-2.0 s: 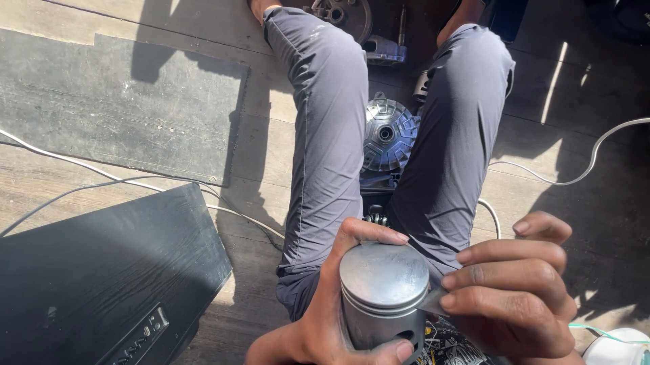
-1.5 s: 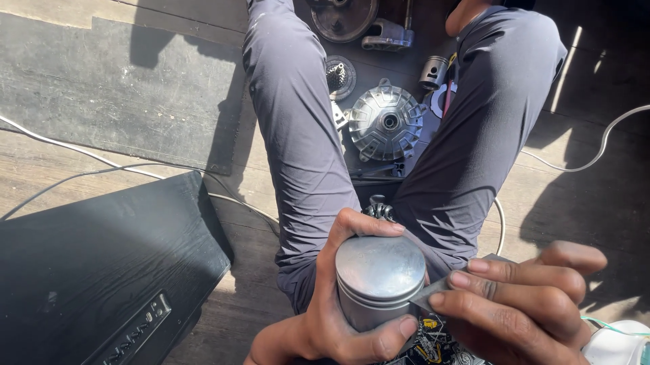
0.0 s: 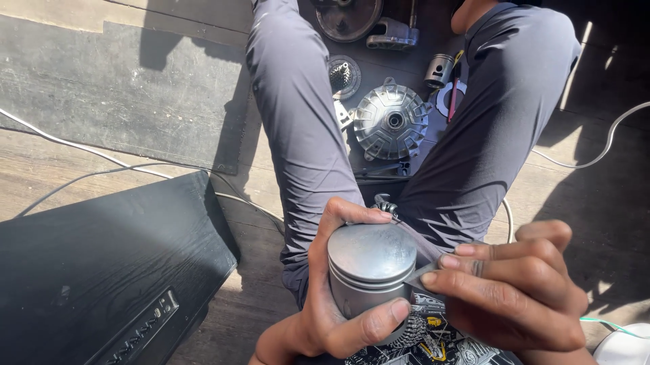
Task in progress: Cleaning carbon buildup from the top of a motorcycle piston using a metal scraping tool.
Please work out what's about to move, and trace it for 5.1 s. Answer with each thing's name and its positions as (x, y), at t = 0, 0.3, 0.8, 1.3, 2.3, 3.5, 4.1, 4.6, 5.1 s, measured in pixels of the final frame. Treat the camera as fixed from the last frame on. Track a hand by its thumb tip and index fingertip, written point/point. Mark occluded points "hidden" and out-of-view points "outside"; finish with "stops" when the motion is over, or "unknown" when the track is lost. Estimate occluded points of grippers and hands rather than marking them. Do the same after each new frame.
silver motorcycle piston: (371, 276) (370, 276) (378, 282) (372, 282) (376, 280) (371, 284) (378, 283) (381, 280) (388, 300)
small flat gray scraper: (420, 279) (419, 280) (428, 280) (429, 281) (429, 285) (421, 287) (423, 287) (421, 288) (452, 316)
left hand: (393, 308)/(385, 222) (391, 309)/(385, 222) (399, 315)/(390, 222) (394, 318)/(384, 222) (392, 320)/(394, 223) (385, 324)/(389, 225) (393, 319)/(395, 224) (394, 312)/(397, 225) (383, 335)/(419, 248)
right hand: (434, 302)/(434, 277) (434, 284)/(428, 277) (442, 266)/(440, 278) (436, 306)/(443, 276) (441, 307)/(434, 290) (432, 322)/(430, 292) (440, 318)/(432, 289) (438, 315)/(431, 288) (467, 313)/(469, 306)

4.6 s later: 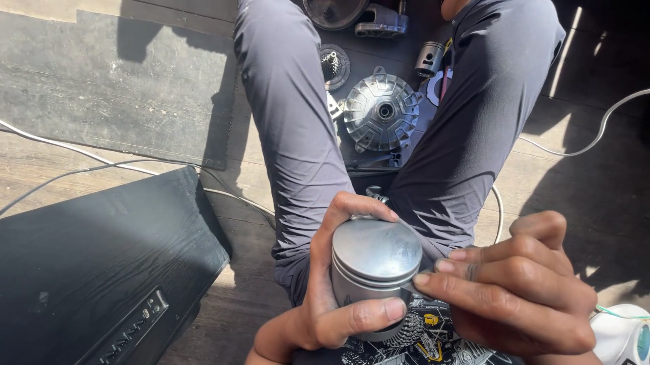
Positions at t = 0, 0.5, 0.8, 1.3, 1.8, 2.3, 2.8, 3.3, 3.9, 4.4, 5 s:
silver motorcycle piston: (375, 276) (382, 297) (379, 299) (376, 300) (372, 295) (370, 294) (358, 292) (356, 289) (359, 290) (356, 292) (350, 280)
small flat gray scraper: (416, 283) (448, 310) (441, 296) (445, 306) (436, 302) (432, 295) (417, 291) (413, 292) (414, 287) (417, 286) (407, 281)
left hand: (388, 308)/(391, 218) (377, 333)/(413, 242) (373, 338)/(411, 242) (374, 337)/(405, 240) (373, 331)/(401, 239) (370, 331)/(399, 238) (358, 323)/(383, 234) (355, 320)/(378, 232) (360, 323)/(380, 232) (356, 327)/(377, 235) (348, 311)/(376, 221)
right hand: (433, 309)/(426, 282) (462, 307)/(465, 300) (445, 312)/(447, 293) (466, 316)/(467, 297) (462, 323)/(448, 302) (448, 306)/(448, 298) (447, 312)/(435, 296) (433, 288)/(419, 304) (433, 300)/(429, 296) (442, 312)/(427, 286) (440, 311)/(421, 280)

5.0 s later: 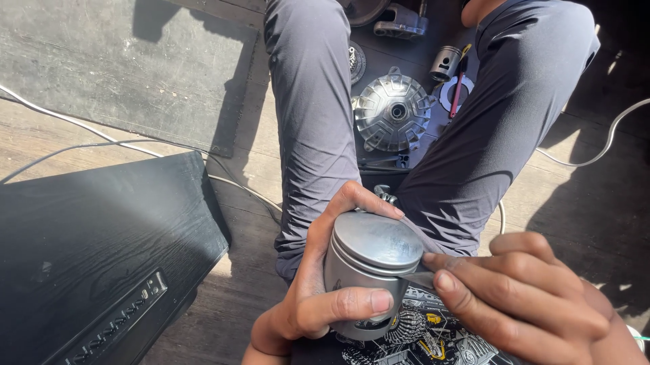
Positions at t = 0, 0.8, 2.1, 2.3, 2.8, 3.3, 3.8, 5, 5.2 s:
silver motorcycle piston: (372, 274) (385, 280) (386, 279) (389, 280) (386, 277) (387, 278) (398, 282) (403, 289) (405, 292)
small flat gray scraper: (421, 280) (434, 280) (436, 286) (437, 282) (434, 283) (439, 286) (442, 280) (448, 291) (452, 294)
left hand: (371, 304)/(399, 217) (388, 315)/(408, 221) (389, 306)/(410, 222) (392, 311)/(412, 224) (389, 305)/(409, 221) (390, 308)/(411, 221) (400, 306)/(421, 222) (401, 310)/(427, 232) (403, 315)/(429, 235)
right hand: (454, 312)/(436, 280) (455, 302)/(441, 277) (463, 314)/(451, 297) (452, 291)/(450, 295) (461, 305)/(447, 288) (457, 272)/(454, 299) (461, 298)/(456, 292) (474, 287)/(462, 300) (476, 291)/(467, 312)

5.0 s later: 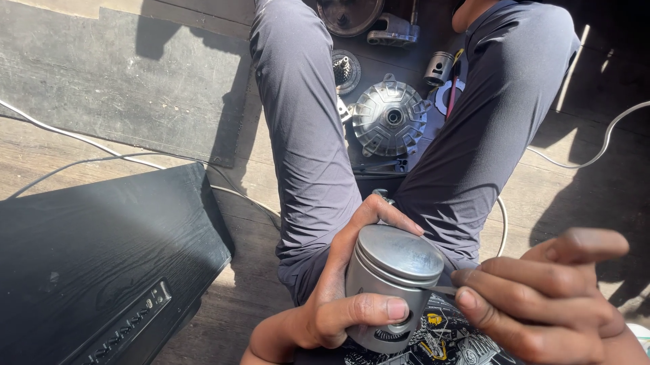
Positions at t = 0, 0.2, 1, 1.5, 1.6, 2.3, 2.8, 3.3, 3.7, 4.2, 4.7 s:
silver motorcycle piston: (393, 288) (395, 291) (385, 288) (383, 286) (383, 287) (384, 285) (380, 276) (377, 276) (379, 284) (381, 284) (378, 279)
small flat gray scraper: (444, 290) (446, 293) (437, 288) (438, 288) (435, 285) (432, 281) (427, 271) (429, 278) (429, 289) stops
left hand: (390, 308)/(417, 232) (392, 312)/(419, 235) (380, 309)/(409, 236) (381, 307)/(405, 228) (382, 312)/(407, 233) (383, 310)/(405, 229) (380, 297)/(400, 223) (379, 299)/(398, 222) (380, 314)/(401, 233) (381, 311)/(402, 231) (380, 307)/(400, 227)
right hand: (468, 285)/(458, 298) (468, 288)/(461, 309) (453, 281)/(446, 305) (479, 276)/(472, 288) (452, 282)/(450, 304) (447, 280)/(447, 303) (441, 273)/(437, 283) (444, 283)/(444, 290) (447, 287)/(450, 307) (446, 290)/(443, 303) (463, 309)/(448, 304)

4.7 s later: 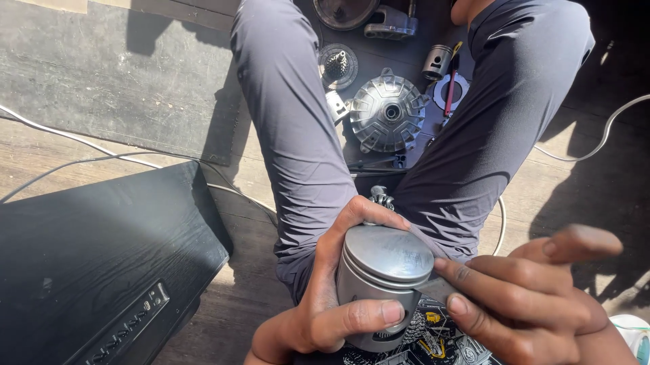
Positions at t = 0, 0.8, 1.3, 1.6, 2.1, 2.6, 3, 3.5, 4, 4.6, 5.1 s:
small flat gray scraper: (437, 289) (434, 298) (430, 300) (428, 290) (429, 293) (429, 295) (426, 297) (426, 297) (427, 294) (428, 294) (431, 298)
left hand: (386, 317)/(405, 230) (381, 326)/(406, 236) (375, 328)/(401, 237) (372, 320)/(397, 232) (378, 316)/(399, 230) stops
right hand: (470, 314)/(454, 308) (448, 305)/(446, 321) (457, 305)/(445, 317) (482, 294)/(467, 292) (452, 299)/(446, 312) (463, 303)/(452, 306) (444, 300)/(446, 318) (442, 301)/(447, 321) (445, 299)/(445, 314) (450, 297)/(444, 311) (445, 293)/(447, 320)

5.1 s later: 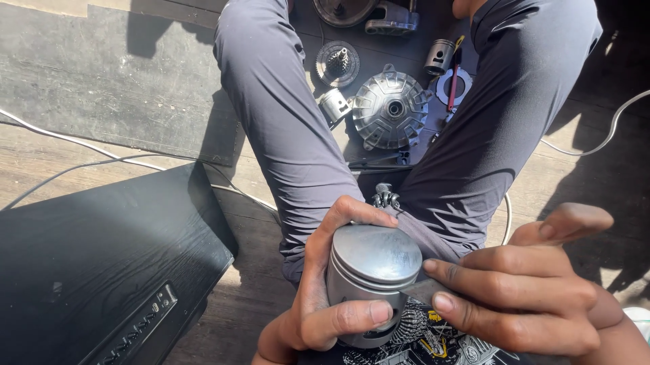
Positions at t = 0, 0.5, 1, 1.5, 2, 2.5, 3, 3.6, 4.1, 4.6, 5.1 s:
silver motorcycle piston: (373, 284) (369, 300) (379, 316) (377, 305) (377, 297) (374, 283) stops
small flat gray scraper: (425, 291) (445, 289) (457, 307) (440, 313) (439, 306) (440, 290) (436, 289) (431, 284) (434, 284) (437, 280) (434, 279)
left hand: (370, 314)/(390, 223) (346, 332)/(399, 242) (356, 352)/(405, 256) (375, 347)/(393, 245) (385, 333)/(390, 235) (388, 316)/(381, 225) (382, 318)/(382, 221) (379, 320)/(382, 221) (383, 319)/(385, 225) (389, 316)/(387, 222) (385, 315)/(383, 219)
right hand: (437, 286)/(441, 313) (439, 288)/(470, 290) (455, 316)/(482, 310) (462, 313)/(449, 315) (465, 307)/(443, 307) (471, 312)/(446, 297) (463, 300)/(444, 303) (465, 319)/(442, 298) (469, 312)/(445, 294) (471, 315)/(442, 292) (454, 307)/(439, 290)

